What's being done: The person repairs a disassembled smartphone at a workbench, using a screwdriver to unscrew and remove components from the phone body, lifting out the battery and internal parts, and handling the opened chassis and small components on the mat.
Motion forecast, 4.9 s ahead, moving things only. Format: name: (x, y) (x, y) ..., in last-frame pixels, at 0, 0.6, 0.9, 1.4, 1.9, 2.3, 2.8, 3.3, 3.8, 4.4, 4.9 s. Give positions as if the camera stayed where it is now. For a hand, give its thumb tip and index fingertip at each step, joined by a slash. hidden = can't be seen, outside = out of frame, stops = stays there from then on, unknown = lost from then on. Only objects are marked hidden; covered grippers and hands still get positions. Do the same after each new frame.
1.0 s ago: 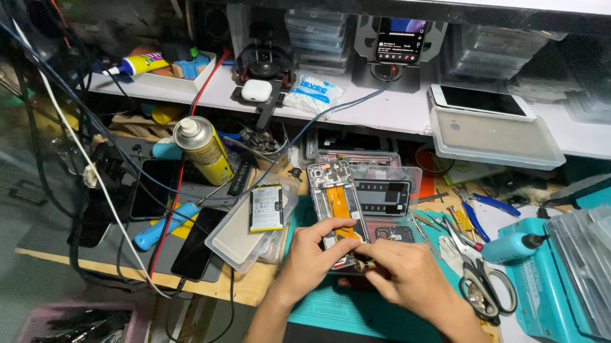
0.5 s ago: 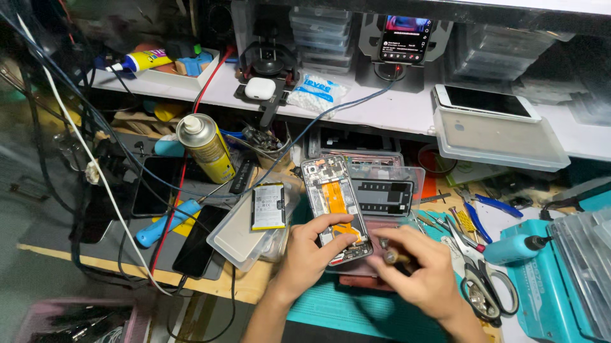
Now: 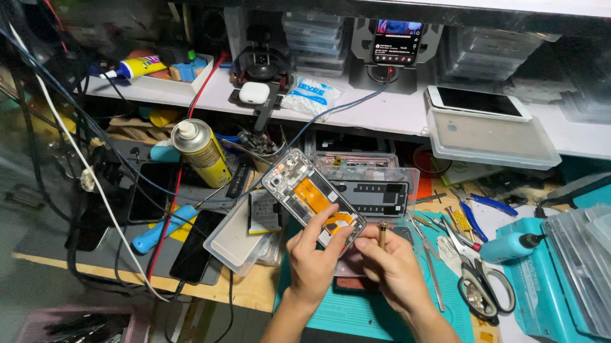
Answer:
opened phone chassis with orange flex cable: (313, 200) (329, 207) (349, 249) (347, 262) (350, 271) stops
small brass-coloured screwdriver: (383, 237) (396, 225) (393, 230) (391, 227) (382, 224) (379, 223) (380, 223) (399, 221) (399, 232) stops
left hand: (347, 229)/(335, 208) (299, 224)/(252, 194) (350, 230)/(340, 201) (364, 234)/(361, 229) (360, 236)/(360, 228) (359, 238)/(363, 226) (358, 240)/(363, 226) (357, 240)/(363, 229) (359, 239)/(366, 232) (363, 239)/(358, 233) (360, 238)/(364, 234)
right hand: (361, 241)/(354, 233) (375, 230)/(370, 228) (379, 235)/(377, 242) (380, 236)/(370, 237) (370, 237)/(376, 222) (369, 234)/(375, 220) (366, 235)/(377, 225) (380, 227)/(380, 225) (379, 243)/(380, 232) stops

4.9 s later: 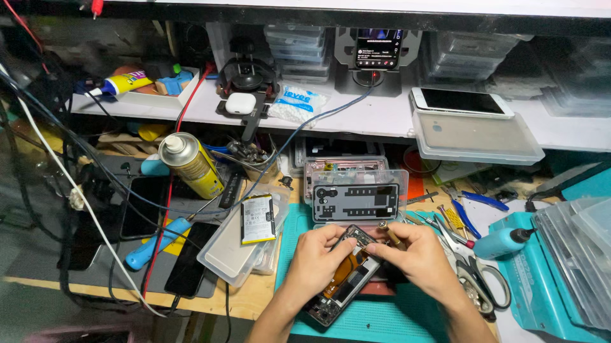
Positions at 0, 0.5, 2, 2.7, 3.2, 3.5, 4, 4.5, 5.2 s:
opened phone chassis with orange flex cable: (343, 276) (342, 279) (331, 277) (323, 264) (334, 264) (333, 261) (331, 261) (326, 257) (373, 242)
small brass-coloured screwdriver: (392, 236) (392, 236) (410, 223) (407, 225) (389, 242) (392, 242) (392, 242) (398, 230) (447, 224)
left hand: (354, 242)/(357, 237) (352, 244)/(356, 240) (329, 229)/(339, 230) (317, 220)/(324, 220) (332, 222)/(338, 220) (334, 218)/(339, 216) (330, 218)/(335, 215) (330, 218)/(336, 207) (366, 272)/(365, 216)
right hand: (372, 249)/(370, 238) (372, 247)/(369, 240) (396, 227)/(387, 225) (407, 261)/(398, 234) (389, 251)/(385, 234) (396, 254)/(391, 239) (391, 254)/(389, 240) (382, 232)/(381, 228) (431, 223)/(431, 234)

